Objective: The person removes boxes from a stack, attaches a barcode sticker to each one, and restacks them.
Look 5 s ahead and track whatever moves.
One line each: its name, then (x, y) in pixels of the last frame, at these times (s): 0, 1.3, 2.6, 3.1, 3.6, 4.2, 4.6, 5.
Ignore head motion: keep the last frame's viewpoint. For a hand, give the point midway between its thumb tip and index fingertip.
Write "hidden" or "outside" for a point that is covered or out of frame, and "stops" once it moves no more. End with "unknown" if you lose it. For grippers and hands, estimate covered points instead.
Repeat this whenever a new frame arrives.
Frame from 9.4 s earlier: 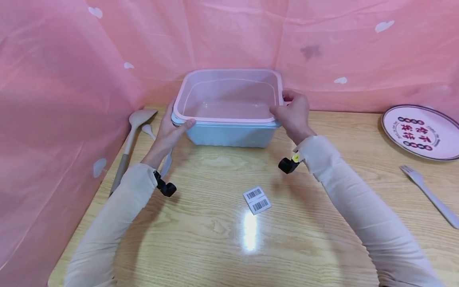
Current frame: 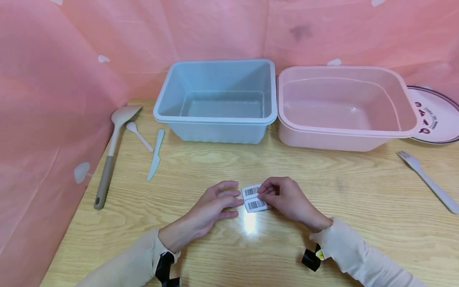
white barcode sticker: (252, 191) (252, 178) (248, 187) (252, 184) (257, 177) (261, 174) (263, 173) (269, 170)
white barcode sticker: (256, 205) (250, 197) (250, 199) (249, 198) (252, 196) (254, 198) (253, 199) (252, 204)
sticker backing sheet: (254, 199) (250, 188) (250, 195) (250, 192) (252, 189) (253, 190) (253, 191) (252, 197)
left hand: (246, 192) (255, 189) (257, 192) (255, 191) (253, 190) (253, 193) (252, 194) (253, 198)
right hand: (267, 195) (258, 187) (260, 188) (264, 182) (269, 174) (277, 169) (278, 167) (285, 165)

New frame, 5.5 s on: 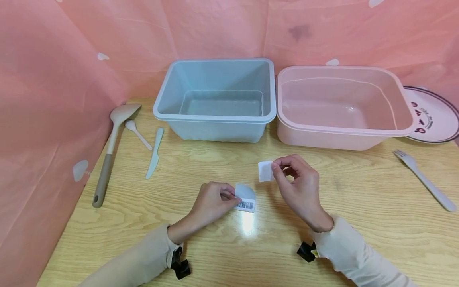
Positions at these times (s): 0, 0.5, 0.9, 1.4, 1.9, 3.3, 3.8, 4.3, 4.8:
white barcode sticker: (265, 171) (265, 170) (262, 172) (258, 169) (255, 170) (250, 169) (236, 160) (222, 146) (214, 136)
left hand: (246, 198) (251, 190) (265, 181) (265, 175) (261, 170) (247, 172) (234, 161) (220, 145) (214, 137)
right hand: (282, 166) (280, 165) (278, 167) (271, 169) (266, 173) (269, 170) (253, 162) (237, 147) (229, 137)

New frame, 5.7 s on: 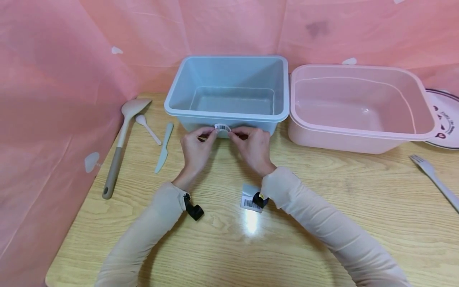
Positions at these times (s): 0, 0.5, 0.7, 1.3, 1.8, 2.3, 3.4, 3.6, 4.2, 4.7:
white barcode sticker: (250, 204) (250, 204) (250, 204) (250, 204) (250, 204) (250, 204) (250, 204) (250, 204) (250, 204) (257, 193)
sticker backing sheet: (248, 198) (248, 198) (248, 198) (248, 198) (248, 198) (248, 198) (248, 198) (248, 198) (251, 198) (259, 188)
left hand: (224, 129) (224, 127) (224, 126) (223, 130) (229, 135) (229, 134) (242, 175) (247, 189) (254, 196) (261, 188)
right hand: (237, 131) (238, 129) (238, 129) (240, 135) (232, 136) (234, 135) (270, 170) (276, 188) (265, 201) (274, 194)

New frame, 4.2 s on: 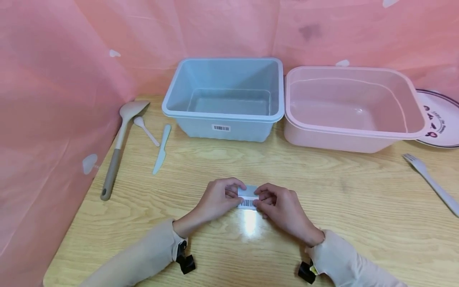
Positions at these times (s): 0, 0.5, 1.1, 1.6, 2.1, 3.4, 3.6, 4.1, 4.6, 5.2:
white barcode sticker: (247, 203) (254, 192) (257, 187) (254, 184) (255, 184) (255, 189) (256, 192) (255, 192) (261, 194) (258, 199)
sticker backing sheet: (248, 197) (255, 187) (259, 183) (256, 185) (257, 185) (259, 184) (260, 185) (256, 185) stops
left hand: (252, 195) (258, 187) (261, 182) (265, 181) (265, 182) (265, 185) (264, 186) (261, 182) (260, 184) (257, 181)
right hand: (262, 200) (271, 193) (280, 179) (264, 183) (265, 181) (265, 187) (265, 189) (267, 192) (268, 198) (271, 206)

